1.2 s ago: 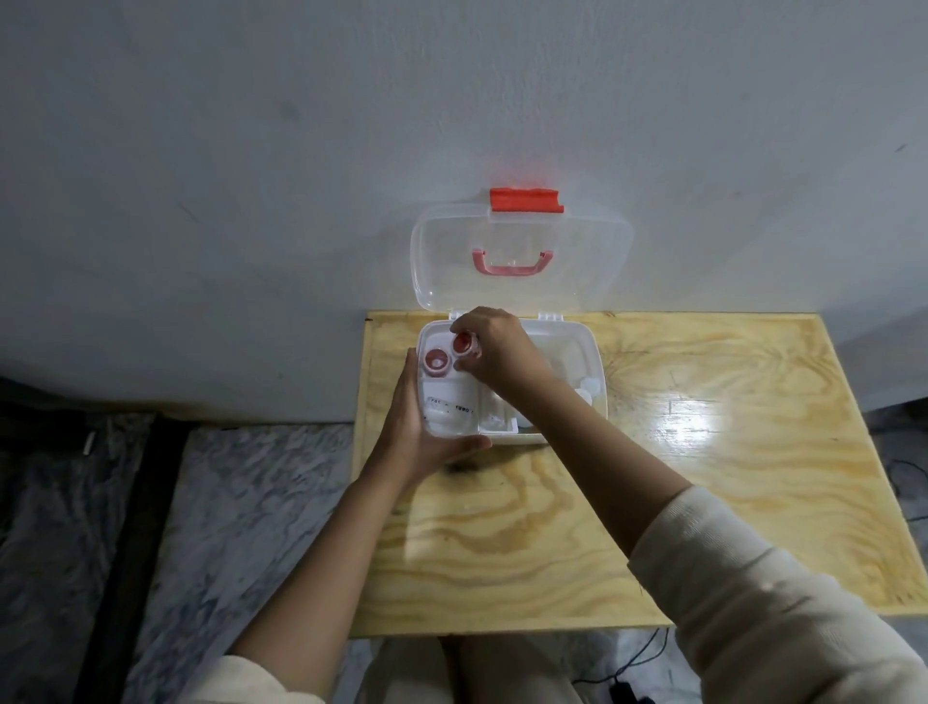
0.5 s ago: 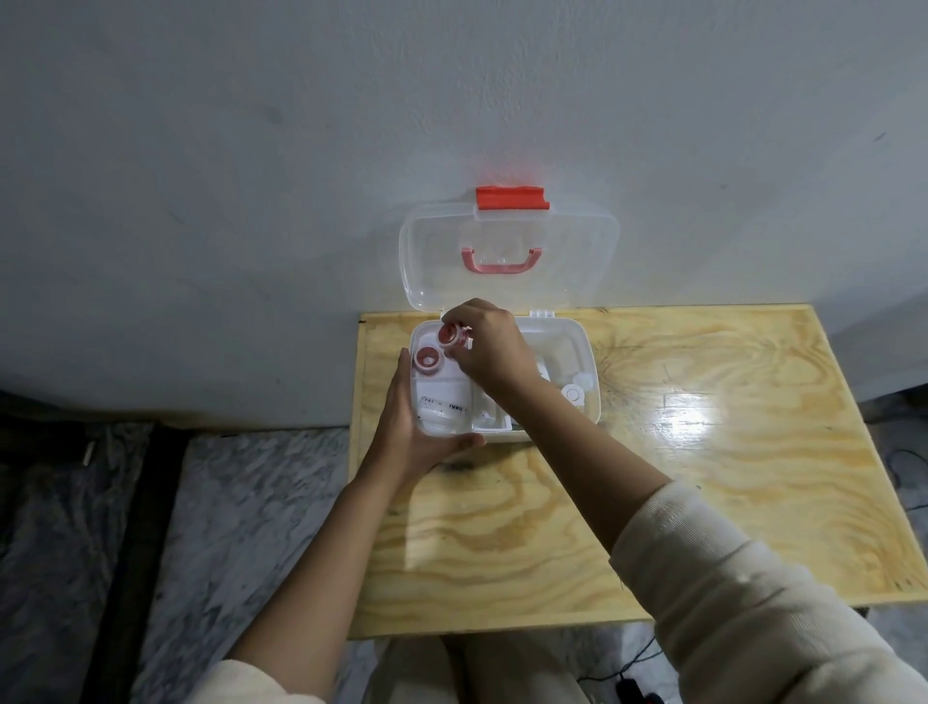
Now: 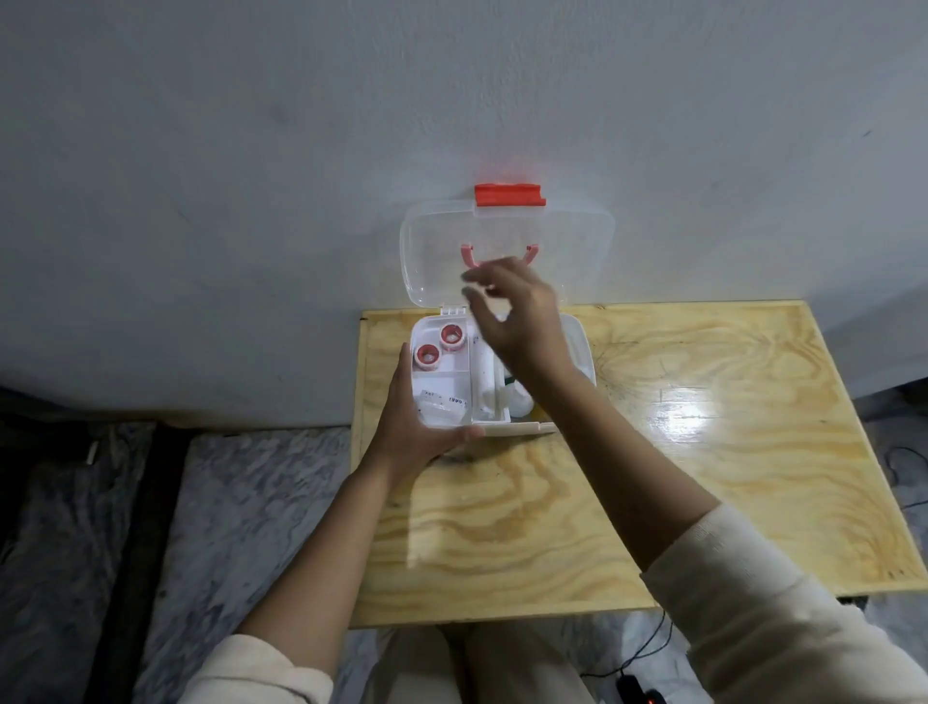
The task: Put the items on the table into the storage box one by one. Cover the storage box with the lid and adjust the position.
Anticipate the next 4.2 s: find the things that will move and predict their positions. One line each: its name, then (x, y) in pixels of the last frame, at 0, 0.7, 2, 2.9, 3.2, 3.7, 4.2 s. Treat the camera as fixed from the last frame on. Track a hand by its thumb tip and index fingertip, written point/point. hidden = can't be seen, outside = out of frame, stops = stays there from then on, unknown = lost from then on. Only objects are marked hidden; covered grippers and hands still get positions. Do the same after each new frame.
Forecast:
clear storage box with red handle and latch: (502, 373) (504, 370) (515, 360) (514, 359) (513, 360) (571, 351) (580, 325)
small red and white tape roll: (452, 337) (452, 337) (452, 337) (452, 337) (452, 337) (531, 317) (548, 289)
left hand: (483, 426)/(438, 339) (492, 429)/(448, 354) (476, 374)/(414, 334) (472, 378)/(421, 329) (475, 375)/(412, 326) (543, 365)/(480, 315) (564, 335)/(493, 290)
right hand: (469, 293)/(464, 280) (598, 338)/(603, 310) (545, 393)/(534, 378) (517, 410)/(529, 358) (556, 366)/(591, 320) (616, 351)/(662, 314) (627, 318)/(664, 288)

